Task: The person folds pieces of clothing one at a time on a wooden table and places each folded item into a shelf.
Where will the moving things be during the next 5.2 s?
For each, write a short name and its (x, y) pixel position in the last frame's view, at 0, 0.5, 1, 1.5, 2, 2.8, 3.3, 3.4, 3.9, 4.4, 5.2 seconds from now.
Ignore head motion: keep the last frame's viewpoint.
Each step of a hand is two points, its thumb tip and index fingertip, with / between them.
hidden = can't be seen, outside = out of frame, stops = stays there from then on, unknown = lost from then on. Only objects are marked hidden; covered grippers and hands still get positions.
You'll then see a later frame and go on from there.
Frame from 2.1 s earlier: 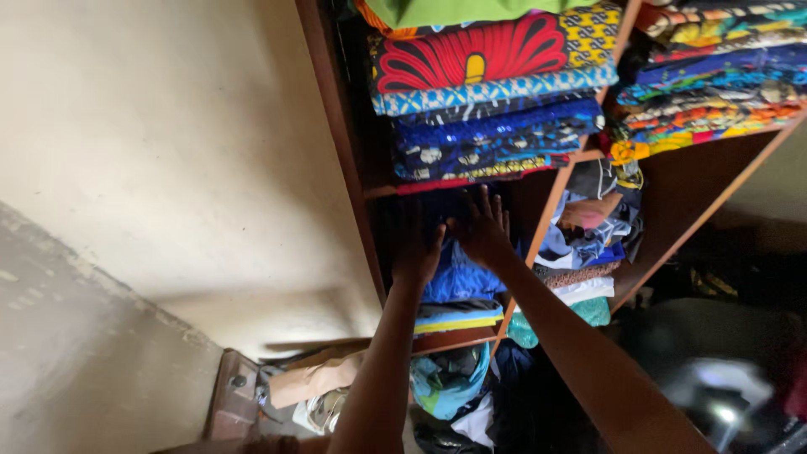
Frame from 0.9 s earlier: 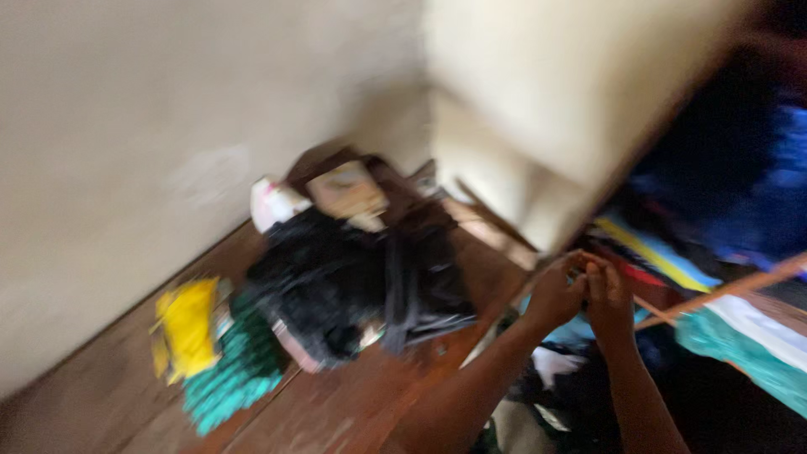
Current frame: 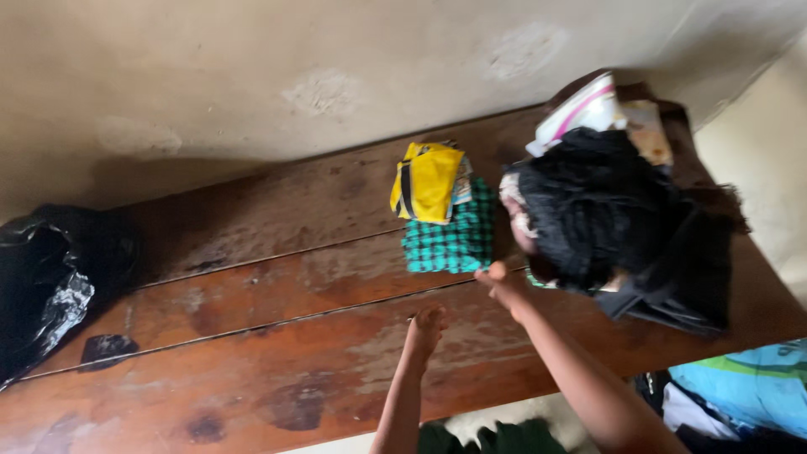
green checked garment: (450, 237) (403, 250) (267, 305) (291, 300) (321, 314) (326, 318) (300, 339) (292, 338) (222, 353) (217, 361) (233, 360)
left hand: (441, 312)/(444, 310) (361, 297)/(365, 297) (249, 328)/(228, 321) (351, 320)/(339, 299) (343, 334)/(308, 318) (292, 382)/(271, 355) (313, 347)/(293, 316) (345, 346)/(334, 312) (303, 327)/(324, 318) (286, 351)/(282, 328) (303, 364)/(305, 336)
right hand: (479, 278)/(483, 273) (427, 268)/(434, 262) (357, 308)/(372, 291) (394, 271)/(376, 282) (396, 306)/(414, 287) (442, 285)/(443, 266) (444, 313)/(482, 305) (443, 326)/(468, 317) (320, 351)/(303, 327) (303, 388)/(295, 354) (317, 343)/(334, 325)

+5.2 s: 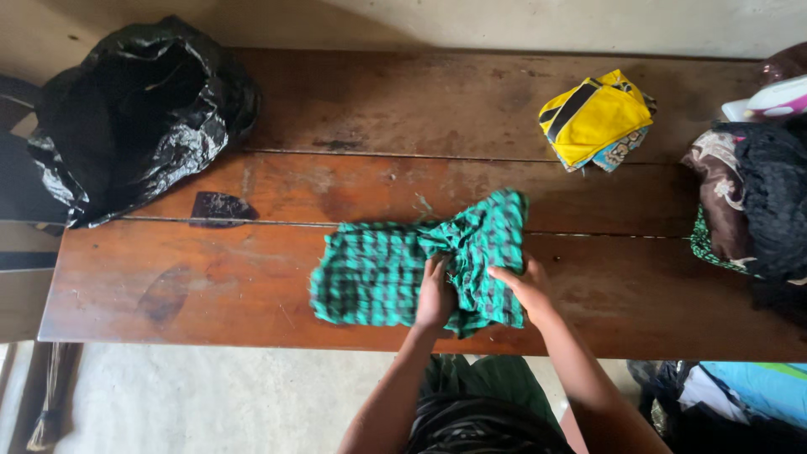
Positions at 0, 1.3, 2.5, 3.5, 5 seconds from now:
green checked garment: (416, 269) (411, 271) (396, 278) (511, 225) outside
left hand: (444, 286)/(452, 258) (376, 266)/(395, 271) (374, 278)/(373, 247) (490, 230)/(495, 218) outside
right hand: (490, 271)/(497, 255) (445, 258)/(470, 244) (410, 294)/(426, 266) (557, 239)/(527, 233) outside

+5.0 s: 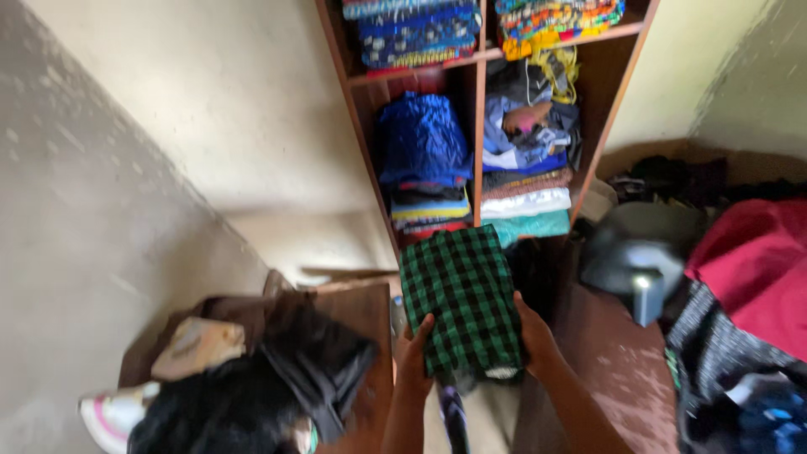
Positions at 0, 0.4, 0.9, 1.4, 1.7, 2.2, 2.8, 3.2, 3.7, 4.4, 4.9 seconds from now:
green checked garment: (462, 303) (429, 167) (414, 122) (405, 129) (410, 136) (415, 119) hidden hidden hidden hidden hidden
black textured garment: (217, 410) (217, 410) (217, 410) (217, 410) (217, 410) (217, 410) (217, 410) (217, 410) (217, 410) (278, 340) (294, 323)
left hand: (430, 320)/(431, 307) (401, 179)/(398, 173) (392, 133)/(385, 124) (399, 124)/(385, 109) (401, 128)/(389, 118) (398, 125)/(380, 112) (363, 292)/(362, 282) (288, 442)/(257, 439) outside outside (248, 409)/outside
right hand: (517, 294)/(493, 301) (467, 178)/(459, 178) (443, 125)/(448, 118) (403, 130)/(414, 109) (405, 135)/(412, 125) (415, 128)/(418, 111) (372, 289)/(365, 284) (314, 401)/(307, 382) outside/(220, 448) (295, 323)/(290, 305) (320, 325)/(315, 303)

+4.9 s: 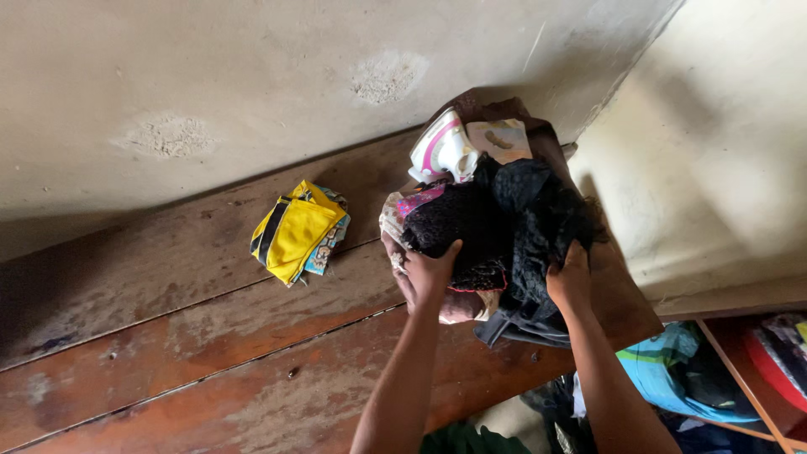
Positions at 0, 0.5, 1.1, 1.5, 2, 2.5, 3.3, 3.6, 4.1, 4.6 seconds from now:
black and pink sparkly garment: (451, 236) (400, 280) (207, 419) (225, 400) (247, 400) (197, 437) (205, 441) (200, 440) (231, 419) (195, 437)
left hand: (458, 243)/(407, 251) (381, 297)/(383, 281) (211, 438)/(188, 421) (260, 424)/(225, 406) (224, 427)/(218, 410) outside outside outside outside/(167, 448) outside/(191, 429)
right hand: (555, 258)/(575, 239) (569, 257)/(600, 239) (420, 289)/(435, 257) (271, 386)/(285, 370) (285, 398)/(292, 386) (274, 407)/(278, 384) outside/(226, 420) outside/(190, 438) (307, 399)/(329, 383) outside

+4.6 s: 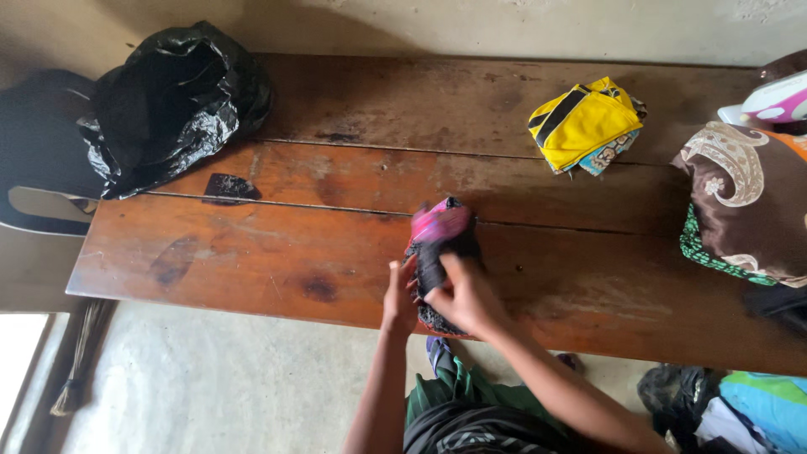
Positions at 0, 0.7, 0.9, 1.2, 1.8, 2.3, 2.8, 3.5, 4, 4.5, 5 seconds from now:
black and pink sparkly garment: (445, 262) (438, 266) (448, 273) (504, 262) (781, 278) outside outside outside outside outside outside
left hand: (400, 266)/(415, 258) (421, 283)/(393, 269) (430, 275)/(430, 278) (488, 263)/(493, 266) (739, 258)/(729, 268) outside outside outside outside outside outside
right hand: (441, 287)/(455, 271) (455, 279)/(482, 250) (476, 286)/(476, 283) (535, 273)/(514, 272) outside/(806, 299) outside outside outside outside outside outside

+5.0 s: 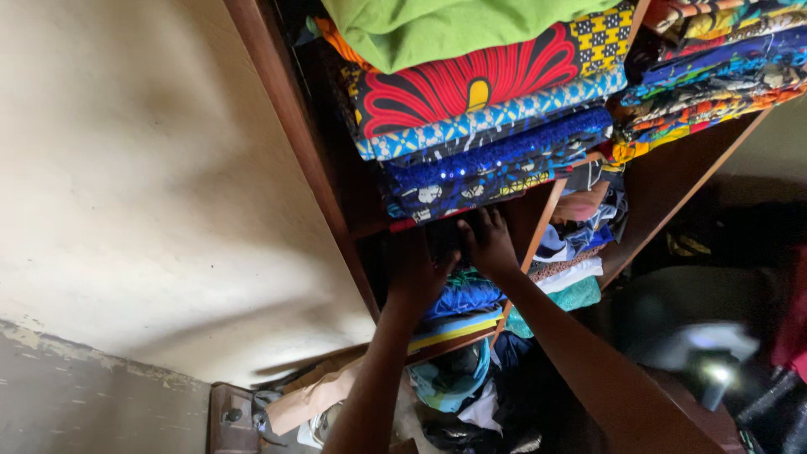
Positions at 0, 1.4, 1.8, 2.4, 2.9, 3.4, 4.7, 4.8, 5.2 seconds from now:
left hand: (460, 259)/(425, 218) outside outside outside outside outside unknown
right hand: (463, 226)/(473, 212) outside outside outside outside outside outside outside outside

